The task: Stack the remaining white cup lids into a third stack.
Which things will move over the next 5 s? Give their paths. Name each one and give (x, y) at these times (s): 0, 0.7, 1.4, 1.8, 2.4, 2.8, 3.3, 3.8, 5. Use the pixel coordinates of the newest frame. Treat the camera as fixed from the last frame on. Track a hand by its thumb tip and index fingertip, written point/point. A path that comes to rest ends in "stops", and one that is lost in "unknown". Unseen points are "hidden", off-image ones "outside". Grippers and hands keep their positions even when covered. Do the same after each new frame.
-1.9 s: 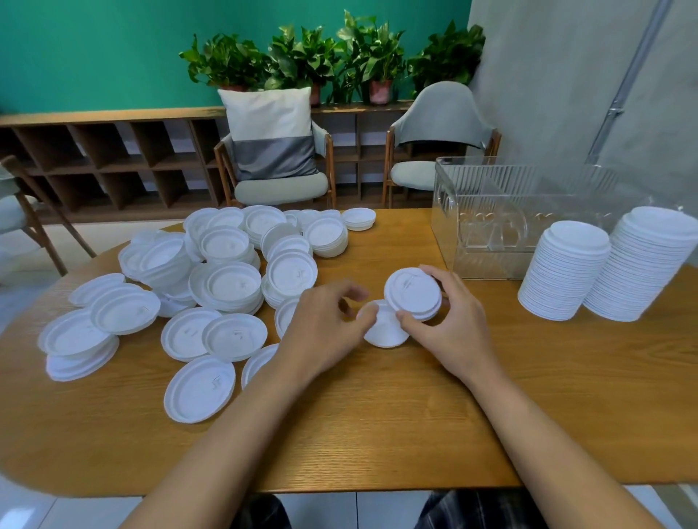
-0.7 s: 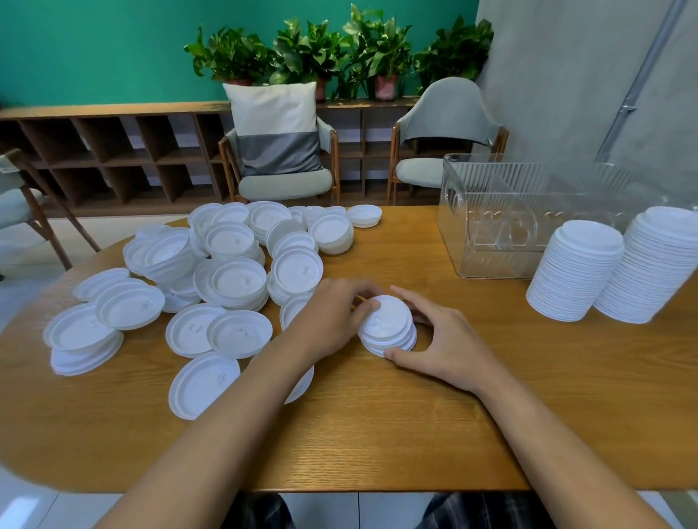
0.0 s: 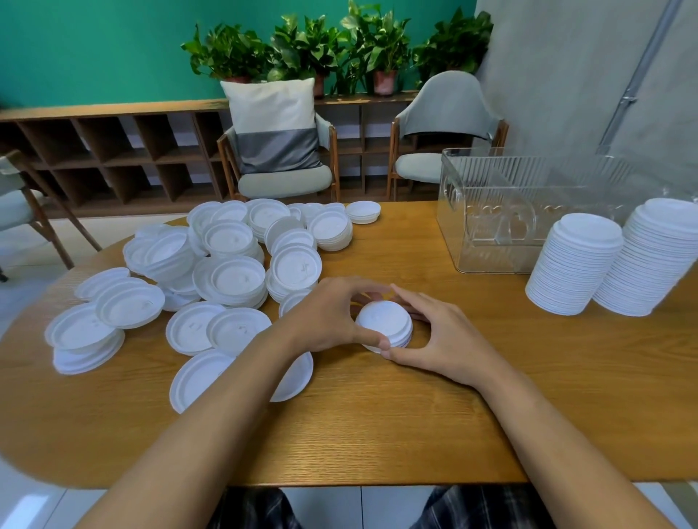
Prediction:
white cup lid: (292, 304) (292, 304) (311, 317) (314, 313) (375, 293) (375, 314) (374, 309) (378, 313) (380, 318)
white cup lid: hidden hidden hidden hidden (290, 314) hidden hidden hidden (315, 320)
left hand: (389, 342)/(391, 283) (383, 345)/(387, 287) (329, 334)/(320, 286) (332, 334)/(322, 276) (386, 320)/(372, 274) (391, 337)/(370, 289) (388, 322)/(375, 292) (382, 330)/(381, 290) (341, 339)/(329, 290)
right hand: (380, 353)/(390, 280) (386, 349)/(388, 294) (378, 349)/(385, 293) (378, 348)/(384, 295) (378, 347)/(379, 301) (378, 345)/(379, 296) (379, 348)/(385, 285) (376, 351)/(386, 285) (374, 350)/(383, 301)

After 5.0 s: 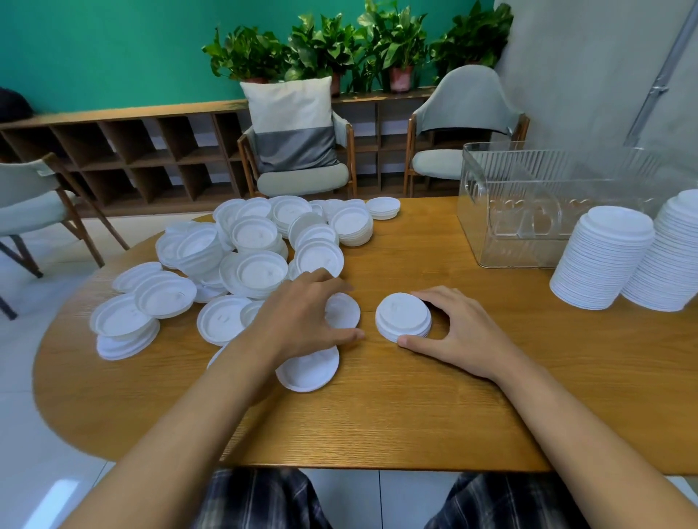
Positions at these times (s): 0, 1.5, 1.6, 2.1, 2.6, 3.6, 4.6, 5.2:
white cup lid: (340, 312) (400, 308) (401, 308) (400, 311) (392, 316) (392, 316) hidden hidden
white cup lid: (308, 366) (308, 366) (308, 366) (308, 366) (308, 366) (357, 296) (385, 313) (384, 315)
left hand: (365, 330)/(352, 283) (395, 290)/(397, 272) (395, 286)/(399, 283) (408, 328)/(402, 288) (384, 335)/(380, 284) (378, 314)/(353, 276) (399, 333)/(378, 293) (406, 335)/(374, 304)
right hand: (398, 341)/(405, 294) (401, 342)/(411, 277) (403, 342)/(407, 284) (401, 348)/(407, 284) (392, 348)/(399, 289) (388, 349)/(392, 291) (389, 349)/(393, 289) (385, 355)/(391, 291)

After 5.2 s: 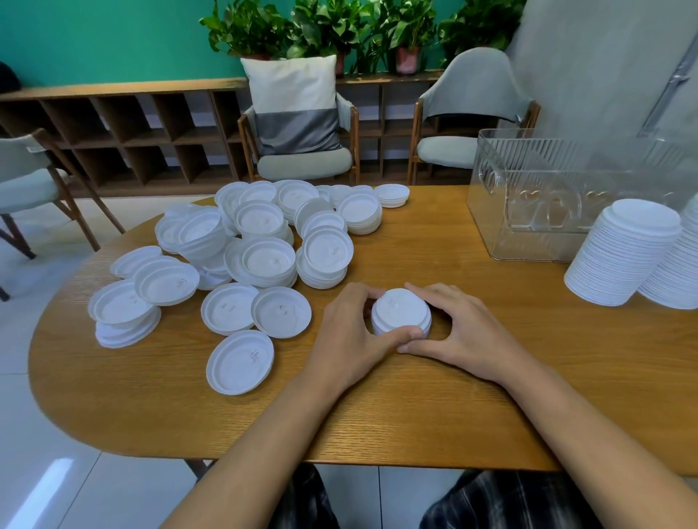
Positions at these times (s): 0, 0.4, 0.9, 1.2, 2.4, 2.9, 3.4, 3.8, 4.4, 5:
white cup lid: (400, 309) (363, 313) (363, 313) (363, 313) hidden hidden hidden hidden hidden hidden
white cup lid: (281, 312) (281, 312) (286, 316) (309, 309) (361, 310) (364, 309) (352, 310) stops
white cup lid: (240, 362) (240, 362) (240, 362) (240, 362) (240, 362) (240, 362) (240, 362) (234, 367) (300, 284) (314, 284)
left hand: (422, 329)/(387, 295) (339, 322)/(315, 286) (309, 335)/(296, 275) (337, 338)/(330, 263) (385, 331)/(361, 284) (386, 326)/(361, 290) (305, 375)/(304, 306) (273, 389)/(280, 328) (332, 295)/(302, 259) (337, 295)/(315, 258)
right hand: (399, 349)/(404, 283) (373, 354)/(377, 284) (353, 342)/(364, 283) (357, 344)/(367, 287) (351, 351)/(372, 274) (351, 352)/(372, 274) (346, 354)/(353, 284) (336, 356)/(335, 293) (342, 342)/(337, 280) (340, 342)/(338, 269)

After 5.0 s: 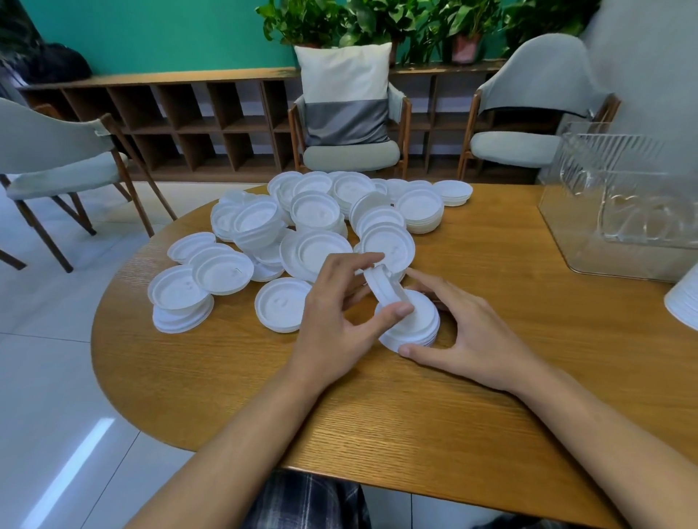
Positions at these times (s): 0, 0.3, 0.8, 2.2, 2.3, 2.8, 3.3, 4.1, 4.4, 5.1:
white cup lid: (385, 288) (405, 307) (406, 310) (419, 299) (419, 299) hidden hidden hidden hidden hidden
white cup lid: (324, 251) (324, 251) (324, 251) (361, 256) (365, 254) (417, 293) (416, 301) (415, 305) (423, 302) (423, 302)
left hand: (405, 301)/(381, 259) (417, 329)/(395, 277) (424, 330)/(397, 287) (359, 273)/(352, 256) (357, 269)/(349, 249) (400, 289)/(401, 269) (421, 324)/(407, 274) (412, 309)/(393, 286) (358, 298)/(361, 283) (370, 286)/(364, 275)
right hand: (401, 351)/(402, 271) (402, 350)/(401, 280) (403, 358)/(404, 275) (407, 335)/(417, 273) (408, 334)/(417, 273) (408, 335)/(421, 258) (410, 339)/(414, 272) (407, 345)/(413, 271) (412, 339)/(420, 271) (411, 340)/(419, 271)

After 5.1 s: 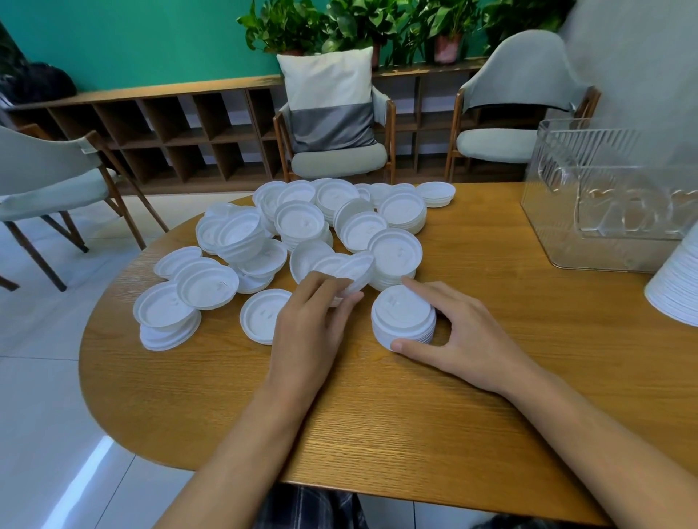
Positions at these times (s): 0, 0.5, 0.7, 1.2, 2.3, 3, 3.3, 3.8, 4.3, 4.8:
white cup lid: (351, 273) (368, 277) (382, 287) (392, 301) (394, 311) (400, 308) stops
white cup lid: hidden hidden (334, 271) (334, 271) (334, 271) (334, 271) (337, 271) (335, 277) (343, 264) (352, 279)
left hand: (353, 293)/(346, 282) (358, 289)/(348, 246) (374, 302)/(364, 265) (397, 319)/(380, 286) (410, 334)/(388, 293) (339, 310)/(348, 284) (338, 304)/(347, 283) (338, 306)/(351, 280) (348, 292)/(354, 270) (342, 289)/(340, 248)
right hand: (394, 345)/(401, 275) (392, 342)/(405, 256) (392, 342)/(403, 255) (393, 340)/(396, 276) (388, 359)/(393, 276) (391, 349)/(397, 278) (392, 349)/(397, 278) (392, 349)/(397, 278) (391, 350)/(397, 279) (392, 343)/(406, 259)

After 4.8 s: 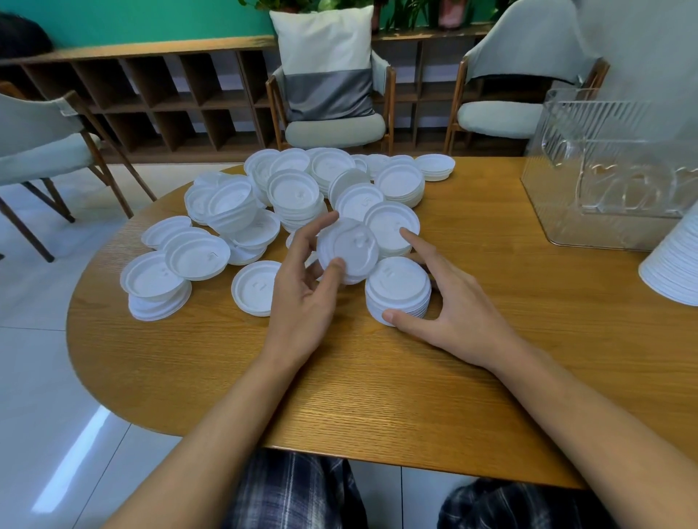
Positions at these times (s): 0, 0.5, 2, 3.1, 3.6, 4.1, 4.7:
white cup lid: (347, 250) (390, 277) (400, 280) (400, 280) (400, 280) hidden hidden
white cup lid: (297, 242) (297, 242) (310, 231) (324, 230) (375, 257) (389, 276) (388, 278)
left hand: (336, 261)/(335, 218) (386, 286)/(368, 262) (331, 263)/(331, 240) (316, 250)/(310, 225) (349, 255)/(351, 225) (383, 278)/(369, 256) (401, 300)/(373, 266)
right hand: (386, 316)/(403, 231) (387, 315)/(393, 247) (383, 323)/(392, 247) (388, 316)/(399, 244) (384, 312)/(398, 235) (385, 312)/(387, 250) (384, 320)/(389, 251)

